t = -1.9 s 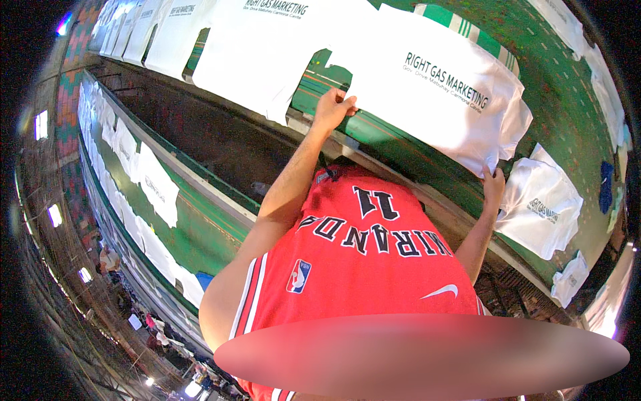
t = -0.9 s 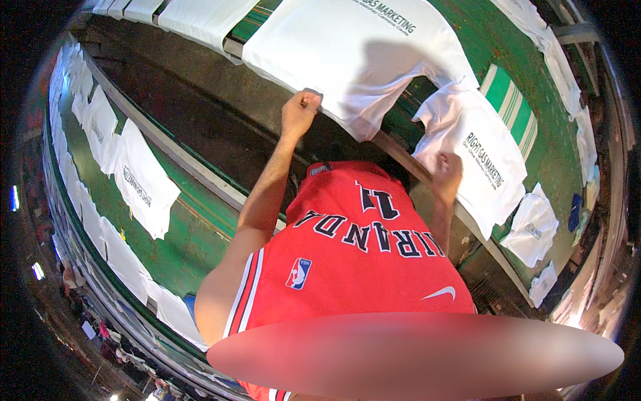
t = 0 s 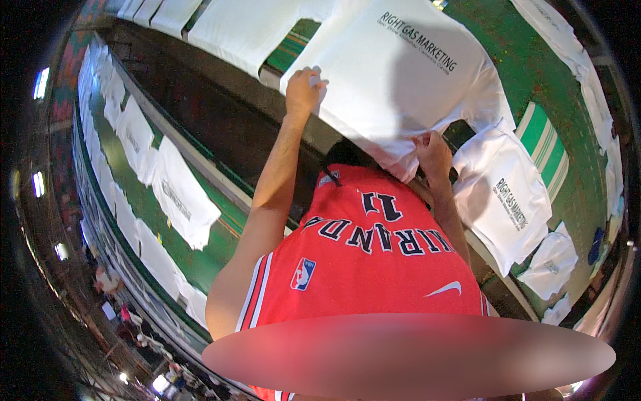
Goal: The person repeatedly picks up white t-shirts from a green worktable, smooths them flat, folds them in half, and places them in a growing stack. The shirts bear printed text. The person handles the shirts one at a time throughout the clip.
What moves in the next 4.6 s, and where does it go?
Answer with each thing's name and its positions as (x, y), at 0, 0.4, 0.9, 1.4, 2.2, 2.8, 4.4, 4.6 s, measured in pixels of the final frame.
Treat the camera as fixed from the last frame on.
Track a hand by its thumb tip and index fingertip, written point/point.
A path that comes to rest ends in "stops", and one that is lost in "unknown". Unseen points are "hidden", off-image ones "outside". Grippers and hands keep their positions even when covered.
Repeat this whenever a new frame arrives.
white printed t-shirt: (391, 80) (388, 76) (395, 75) (384, 70) (404, 72) (395, 81) hidden outside
left hand: (324, 84)/(315, 76) (330, 72)/(326, 67) (333, 54)/(334, 41) (313, 66)/(313, 57) outside (382, 2)/outside unknown
right hand: (415, 139)/(426, 139) (427, 141)/(434, 144) (454, 148)/(460, 147) (452, 166)/(458, 166) (439, 127)/(443, 123) (481, 76)/(485, 73) unknown

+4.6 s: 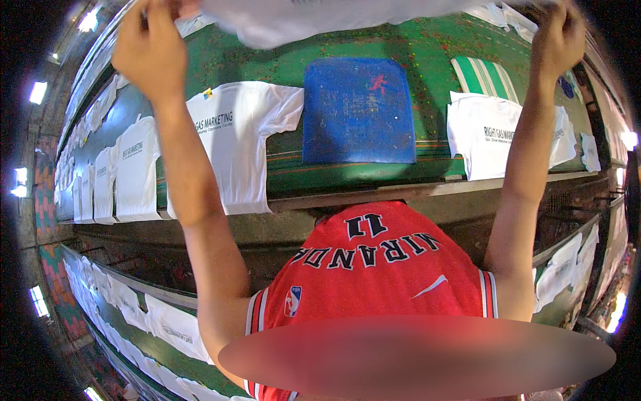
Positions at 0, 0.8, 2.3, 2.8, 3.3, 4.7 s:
white printed t-shirt: (330, 15) (361, 104) (360, 143) (358, 141) (359, 133) (362, 134)
blue board: (359, 110) (359, 110) (359, 110) (363, 64) (373, 41) (367, 44)
left hand: outside (279, 73)/(275, 68) (283, 191)/(274, 193) (282, 195)/(274, 197) (280, 200)/(270, 201) (261, 207)/(254, 213)

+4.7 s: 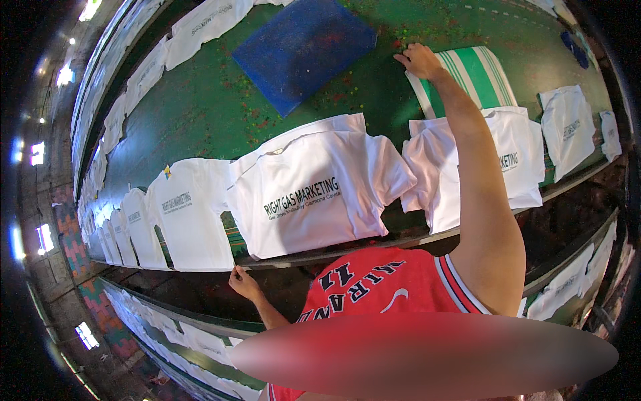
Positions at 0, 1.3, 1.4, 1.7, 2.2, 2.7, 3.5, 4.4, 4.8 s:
white printed t-shirt: (190, 219) (190, 219) (190, 219) (190, 219) (190, 219) (190, 219) (199, 226) (191, 222) (180, 231)
green and white striped board: (471, 80) hidden hidden (332, 9) (287, 56) (215, 125) stops
left hand: (237, 266)/(235, 268) (406, 231)/(415, 214) (377, 224)/(381, 208) (305, 230)/(303, 218) (281, 254)/(278, 244) (233, 275)/(233, 269) (193, 270)/(193, 270) (189, 246)/(187, 245) (179, 248)/(175, 243)

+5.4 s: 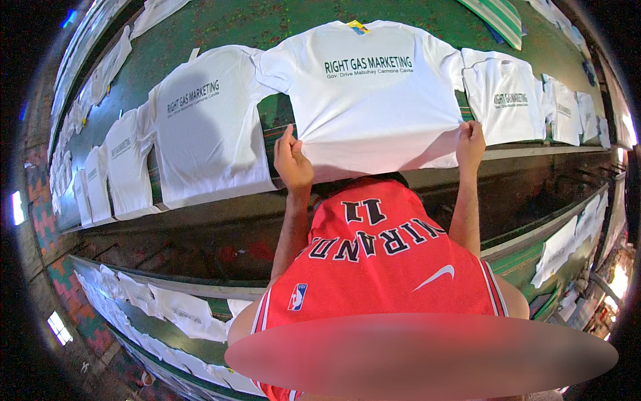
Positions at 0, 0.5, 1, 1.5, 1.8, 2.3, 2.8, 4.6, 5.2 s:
white printed t-shirt: (373, 100) (370, 104) (371, 101) (371, 101) (372, 96) (373, 101) (366, 107) outside (368, 111)
left hand: (296, 144)/(291, 126) (304, 158)/(304, 148) (331, 106)/(321, 96) (318, 103)/(318, 101) (309, 88)/(308, 86) (312, 104)/(311, 104) (297, 49)/(292, 45) unknown
right hand: (465, 123)/(467, 124) (441, 145)/(444, 144) (422, 99)/(430, 98) (430, 92)/(433, 94) (437, 85)/(438, 88) (439, 107)/(440, 111) (417, 44)/(419, 41) unknown

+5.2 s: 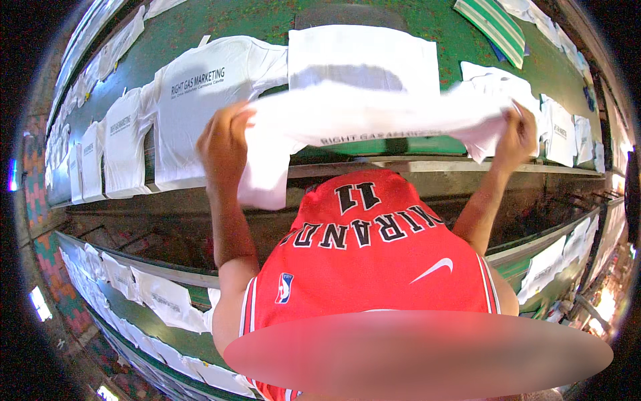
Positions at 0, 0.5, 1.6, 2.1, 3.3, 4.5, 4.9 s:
white printed t-shirt: (366, 105) (361, 81) (364, 122) (359, 121) (357, 118) (391, 119) (358, 117)
dark gray board: (351, 18) (351, 18) (351, 18) (359, 32) (399, 4) hidden outside
left hand: (240, 114)/(241, 109) (288, 79)/(277, 72) (298, 173)/(289, 167) (297, 165)/(279, 160) (295, 175)/(284, 171) (197, 175)/(200, 176) (188, 189)/(189, 190)
right hand: (509, 108)/(512, 102) (426, 84)/(441, 75) (446, 159)/(455, 157) (416, 53)/(423, 58) (426, 7)/(423, 6) (465, 145)/(473, 146) (299, 125)/(297, 119)

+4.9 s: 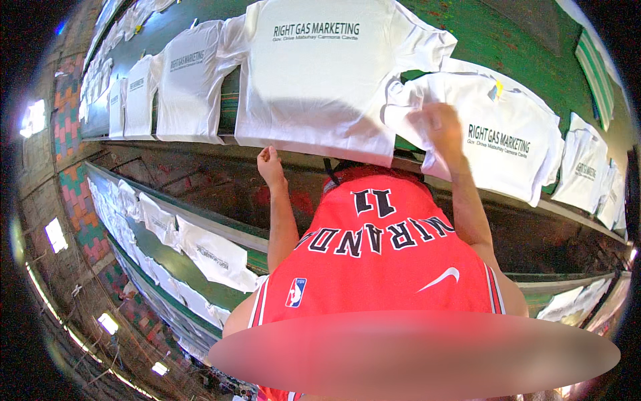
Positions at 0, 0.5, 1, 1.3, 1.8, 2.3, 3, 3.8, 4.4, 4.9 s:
white printed t-shirt: (316, 75) (316, 75) (318, 78) (319, 79) (299, 83) (301, 80) (324, 74) (293, 63) (319, 25) outside
left hand: (270, 146)/(269, 148) (266, 124)/(261, 120) (283, 110)/(278, 102) (285, 106)/(286, 103) (264, 93)/(262, 91) (267, 116)/(265, 115) (268, 24)/(265, 18) outside unknown
right hand: (427, 118)/(427, 110) (415, 98)/(415, 94) (368, 127)/(379, 118) (374, 119)/(379, 113) (387, 106)/(387, 103) (378, 137)/(380, 136) (400, 32)/(408, 29) outside unknown

